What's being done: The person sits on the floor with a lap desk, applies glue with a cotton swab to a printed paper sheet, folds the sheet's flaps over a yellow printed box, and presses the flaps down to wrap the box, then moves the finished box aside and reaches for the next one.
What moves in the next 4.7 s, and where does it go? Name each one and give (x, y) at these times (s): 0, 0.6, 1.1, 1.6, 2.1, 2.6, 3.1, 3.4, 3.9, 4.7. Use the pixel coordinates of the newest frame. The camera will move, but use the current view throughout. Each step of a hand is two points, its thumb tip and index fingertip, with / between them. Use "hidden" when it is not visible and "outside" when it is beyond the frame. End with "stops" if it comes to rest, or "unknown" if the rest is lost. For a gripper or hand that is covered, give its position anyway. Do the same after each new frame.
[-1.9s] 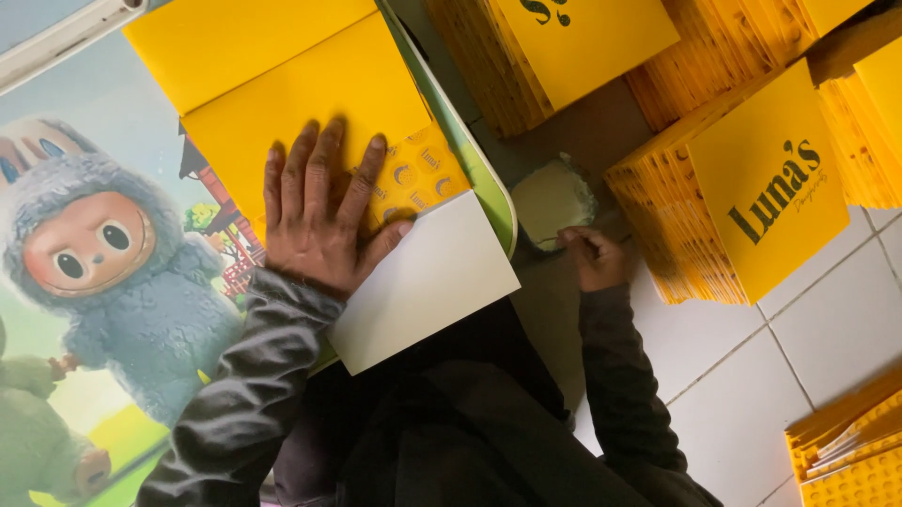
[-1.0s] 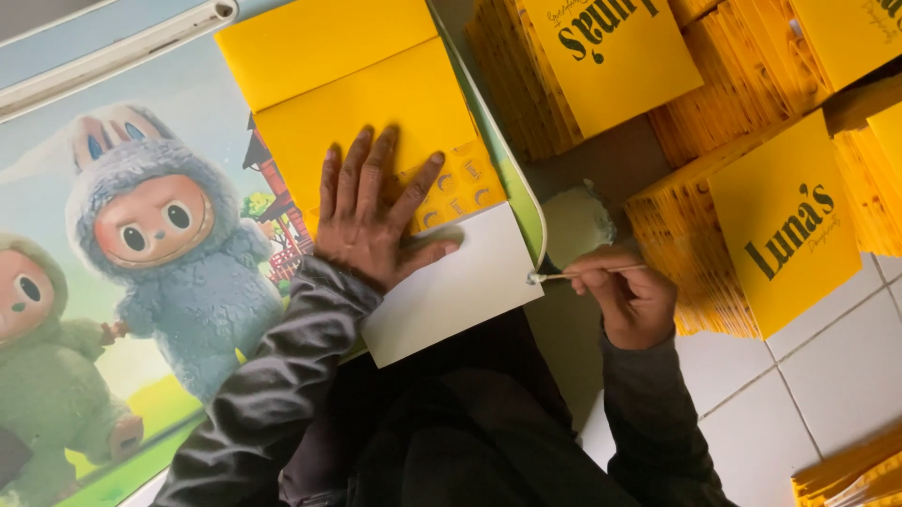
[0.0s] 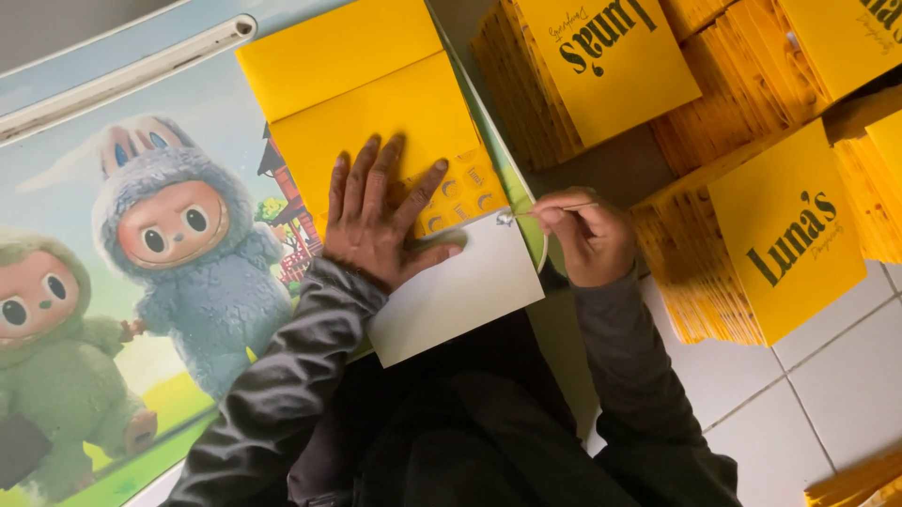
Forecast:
yellow box with printed paper wrap: (386, 152) (378, 151) (376, 149) (368, 149) (364, 150) (364, 153) (377, 154) (378, 159) (381, 153) (390, 149)
cotton swab: (533, 211) (542, 282) (547, 282) (497, 308) (438, 340) (403, 358) (380, 341) (354, 301) (357, 313) (526, 389)
left hand: (464, 247)/(442, 164) (459, 229)/(428, 151) (459, 231)/(429, 151) (457, 232)/(426, 151) (453, 233)/(425, 153) (449, 230)/(419, 152) (429, 210)/(431, 159) (412, 196)/(430, 160) (417, 193)/(434, 157) (398, 181)/(416, 150)
right hand: (548, 217)/(543, 217) (562, 306)/(556, 295) (560, 308)/(554, 305) (515, 337)/(505, 333) (463, 367)/(451, 361) (428, 381)/(414, 374) (409, 365)/(385, 351) (391, 326)/(361, 314) (392, 332)/(365, 324) (555, 396)/(545, 384)

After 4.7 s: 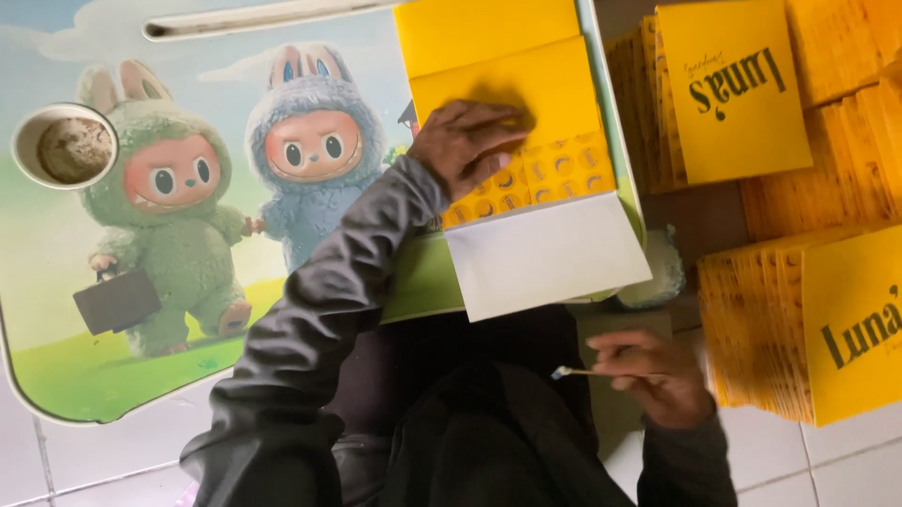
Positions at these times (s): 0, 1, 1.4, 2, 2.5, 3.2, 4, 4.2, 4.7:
yellow box with printed paper wrap: (510, 124) (498, 102) (524, 139) (504, 145) (482, 141) (482, 142) (497, 120) (488, 132) (484, 137)
cotton swab: (584, 372) (692, 292) (647, 313) hidden hidden hidden hidden hidden hidden
crumpled white cloth: hidden hidden hidden hidden (553, 212) (408, 176) (402, 147) (432, 171) (431, 156)
left hand: (512, 153)/(529, 132) (506, 167)/(542, 151) (545, 218)/(562, 194) (562, 219)/(575, 209) (542, 281)/(552, 218) (528, 299)/(551, 248) (523, 291)/(549, 250) (523, 298)/(551, 250) (529, 299)/(548, 249)
right hand: (612, 384)/(604, 370) (751, 301)/(735, 288) (646, 334)/(649, 319) (577, 254)/(582, 239) (567, 239)/(548, 213) (437, 225)/(397, 197) (421, 207)/(392, 173) (441, 213)/(413, 193) (435, 204)/(409, 174)

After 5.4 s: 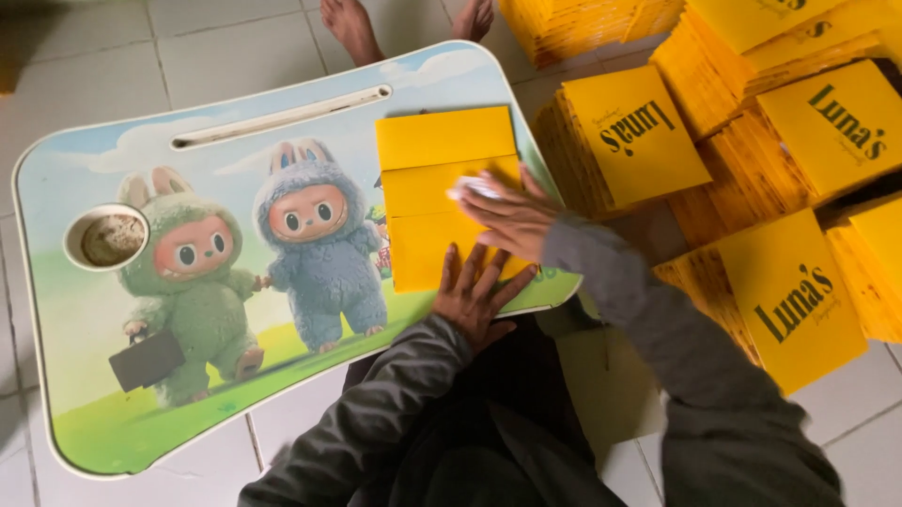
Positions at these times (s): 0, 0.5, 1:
crumpled white cloth: (474, 189) (502, 171) (608, 212)
left hand: (509, 326)/(534, 273) (517, 327)/(521, 260) (451, 268)/(422, 213)
right hand: (479, 240)/(459, 202) (503, 219)/(489, 181) (629, 227)/(638, 196)

